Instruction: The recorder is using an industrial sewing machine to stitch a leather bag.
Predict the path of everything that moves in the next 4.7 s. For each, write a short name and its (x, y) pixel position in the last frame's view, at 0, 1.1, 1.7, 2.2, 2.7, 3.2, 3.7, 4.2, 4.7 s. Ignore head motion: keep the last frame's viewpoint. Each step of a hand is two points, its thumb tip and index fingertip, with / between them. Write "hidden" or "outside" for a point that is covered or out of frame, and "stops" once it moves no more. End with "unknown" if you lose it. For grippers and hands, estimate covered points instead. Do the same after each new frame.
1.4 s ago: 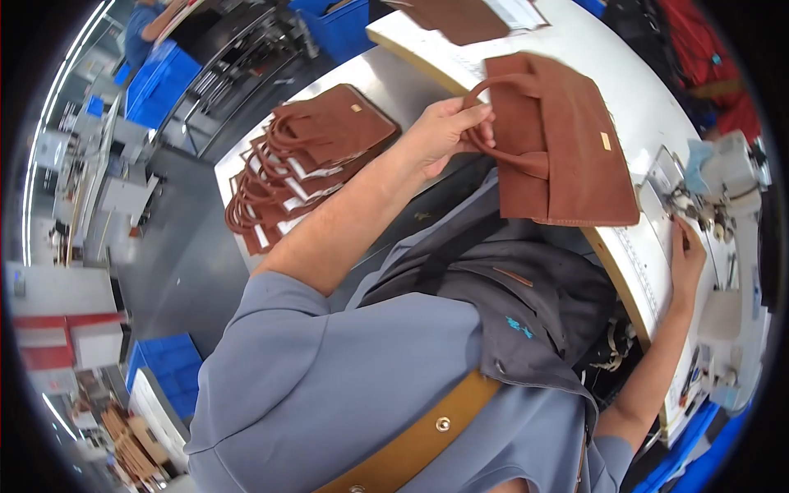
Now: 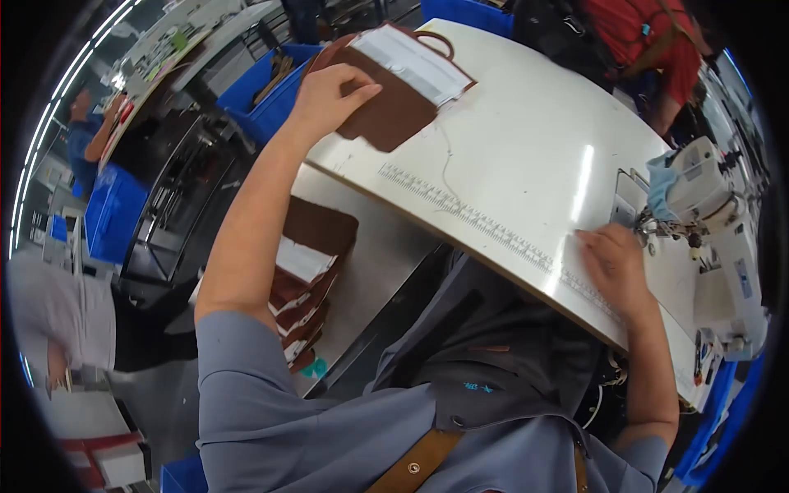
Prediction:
brown leather handbag: (394, 89) (599, 148) (532, 217) (542, 208) (543, 208) (545, 208) (545, 209) (538, 210) (530, 211)
left hand: (378, 89)/(371, 85) (486, 67)/(502, 68) (517, 134)/(513, 141) (493, 84)/(499, 92) (495, 87)/(502, 95) stops
right hand: (588, 254)/(584, 237) (558, 211)/(556, 201) (625, 174)/(579, 165) (589, 188)/(568, 177) (598, 184)/(573, 175) stops

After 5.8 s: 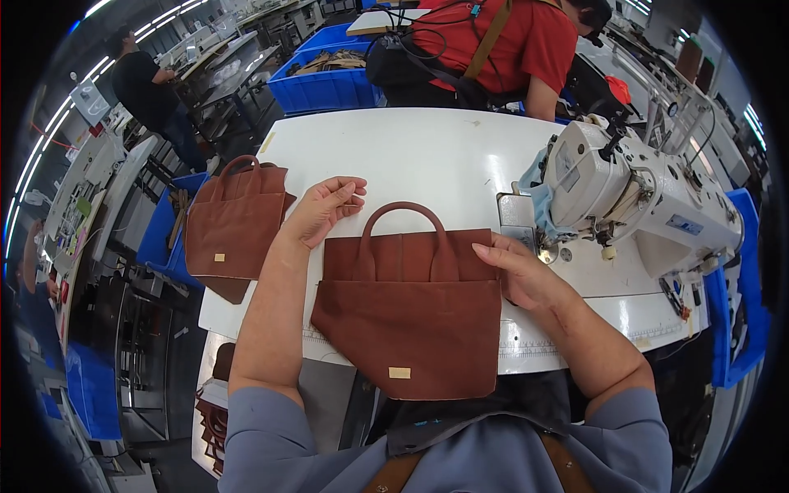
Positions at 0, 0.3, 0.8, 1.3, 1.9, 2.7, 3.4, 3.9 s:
brown leather handbag: (409, 311) (410, 310) (408, 311) (411, 310) (415, 308) (409, 293) (408, 294) (420, 300)
left hand: (352, 183)/(363, 184) (352, 183)/(364, 184) (349, 185)/(360, 185) (345, 184)/(357, 185) (333, 183)/(344, 181) (321, 226)/(339, 227) (329, 351)/(305, 313) (485, 293)/(481, 257)
right hand: (474, 246)/(450, 242) (473, 246)/(450, 243) (472, 245)/(448, 240) (467, 245)/(443, 242) (465, 242)/(441, 240) (448, 234)/(432, 225) (450, 216)/(436, 212) (461, 238)/(469, 213)

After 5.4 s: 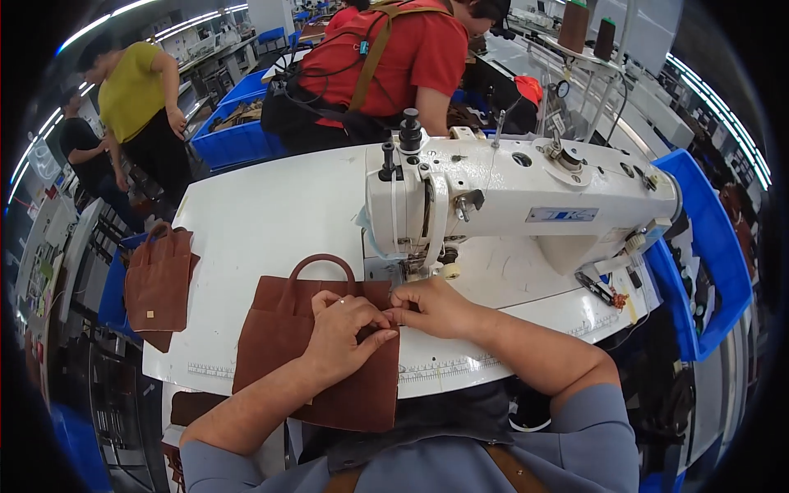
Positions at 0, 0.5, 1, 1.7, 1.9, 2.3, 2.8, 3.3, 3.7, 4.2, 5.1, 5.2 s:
brown leather handbag: (318, 351) (324, 348) (324, 347) (324, 342) (324, 336) (322, 337) (321, 339) (321, 332) (321, 338) (338, 328) (343, 314) (343, 313)
left hand: (391, 339)/(381, 331) (396, 335)/(390, 329) (394, 329)/(384, 326) (387, 327)/(378, 320) (388, 323)/(380, 317) (389, 322)/(382, 318) (385, 322)/(378, 318) (377, 304)/(368, 299) (377, 310)/(371, 303) (382, 285)/(379, 280) (396, 302)/(395, 269) (395, 299)/(395, 267)
right hand: (387, 317)/(400, 314) (396, 314)/(404, 308) (397, 314)/(402, 308) (393, 310)/(399, 305) (395, 309)/(401, 304) (395, 310)/(402, 302) (395, 308)/(403, 304) (404, 303)/(393, 298) (413, 296)/(401, 290) (419, 310)/(413, 296) (417, 296)/(412, 280) (417, 296)/(413, 278)

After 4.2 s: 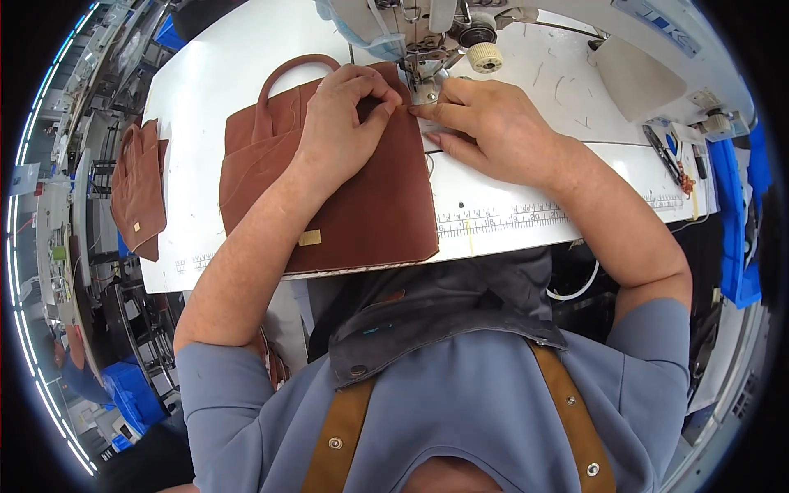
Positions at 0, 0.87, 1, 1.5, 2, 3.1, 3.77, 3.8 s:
brown leather handbag: (330, 173) (334, 152) (334, 150) (332, 145) (329, 143) (334, 136) stops
left hand: (387, 107)/(382, 101) (408, 127)/(404, 84) (406, 124)/(403, 81) (406, 121)/(403, 78) (404, 117)/(402, 76) (417, 204)/(410, 104) (410, 202)/(414, 114) (409, 202)/(414, 114)
right hand: (441, 138)/(431, 118) (438, 119)/(429, 98) (437, 118)/(430, 95) (441, 105)/(441, 90) (483, 22)/(467, 54) (454, 117)/(435, 107) (456, 124)/(454, 115) (456, 124)/(459, 116)

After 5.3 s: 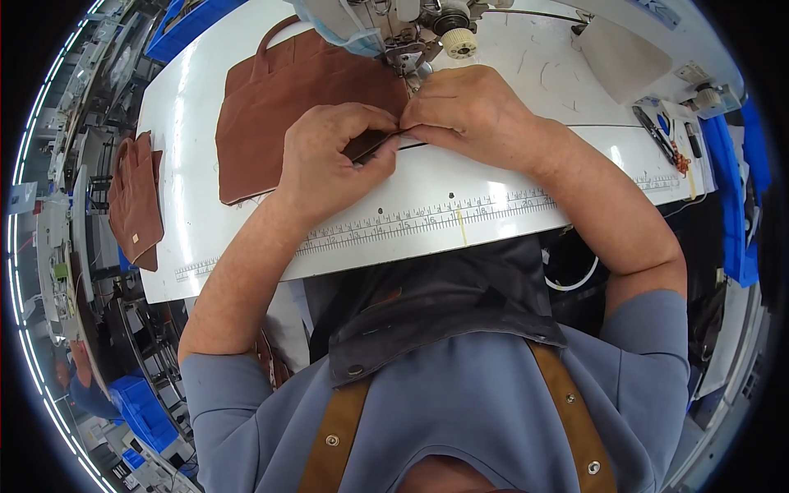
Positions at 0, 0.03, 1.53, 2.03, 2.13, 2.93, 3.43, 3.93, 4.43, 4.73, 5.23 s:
brown leather handbag: (306, 111) (306, 110) (301, 167) (316, 182) (319, 181) (327, 180) (328, 193) (340, 198) (338, 197) (337, 197) (340, 182)
left hand: (383, 144)/(389, 130) (383, 143)/(390, 128) (385, 123)/(390, 92) (396, 125)/(395, 82) (403, 125)/(399, 86) (435, 284)/(424, 188) (396, 237)/(403, 222) (418, 271)/(411, 246) (400, 268)/(413, 259) (407, 272)/(414, 264) (382, 263)/(403, 239)
right hand: (419, 134)/(413, 123) (419, 133)/(415, 122) (428, 106)/(420, 87) (428, 105)/(420, 88) (434, 109)/(425, 91) (428, 116)/(414, 97) (474, 216)/(474, 206) (420, 266)/(423, 275) (420, 269)/(431, 283) (448, 269)/(441, 256) (445, 262)/(445, 254)

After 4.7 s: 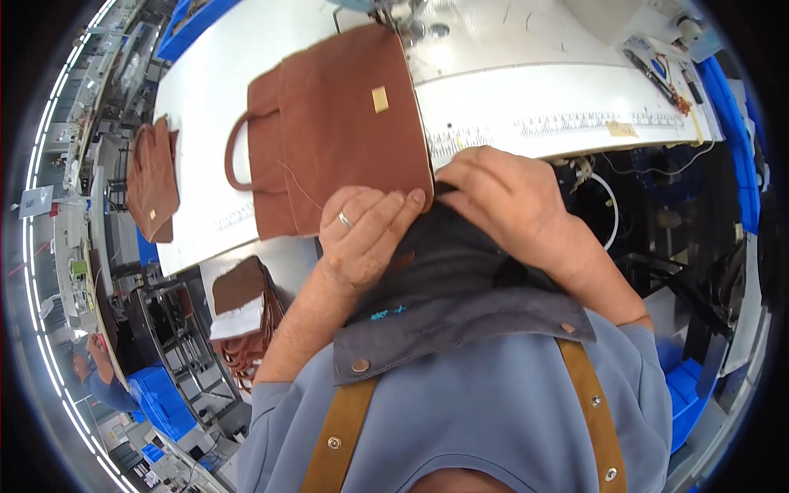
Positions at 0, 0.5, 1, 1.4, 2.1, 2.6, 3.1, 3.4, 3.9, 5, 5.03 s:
brown leather handbag: (339, 136) (341, 121) (332, 91) (324, 59) (287, 33) (301, 118) (329, 134) (328, 124) (318, 93) (296, 115) (295, 130)
left hand: (413, 211)/(418, 199) (386, 199)/(405, 173) (388, 172)/(422, 149) (371, 111)/(402, 99) (346, 49)/(386, 36) (378, 72)/(391, 45) (400, 74)/(396, 46) (407, 122)/(402, 78) (383, 96)/(398, 80) (362, 144)/(375, 117) (362, 174)/(376, 144)
right hand: (454, 202)/(445, 186) (450, 196)/(449, 186) (447, 159)/(447, 145) (444, 103)/(442, 96) (430, 57)/(416, 45) (427, 57)/(412, 44) (428, 56)/(414, 41) (423, 60)/(414, 45) (429, 68)/(412, 51) (426, 75)/(398, 43) (423, 84)/(391, 45)

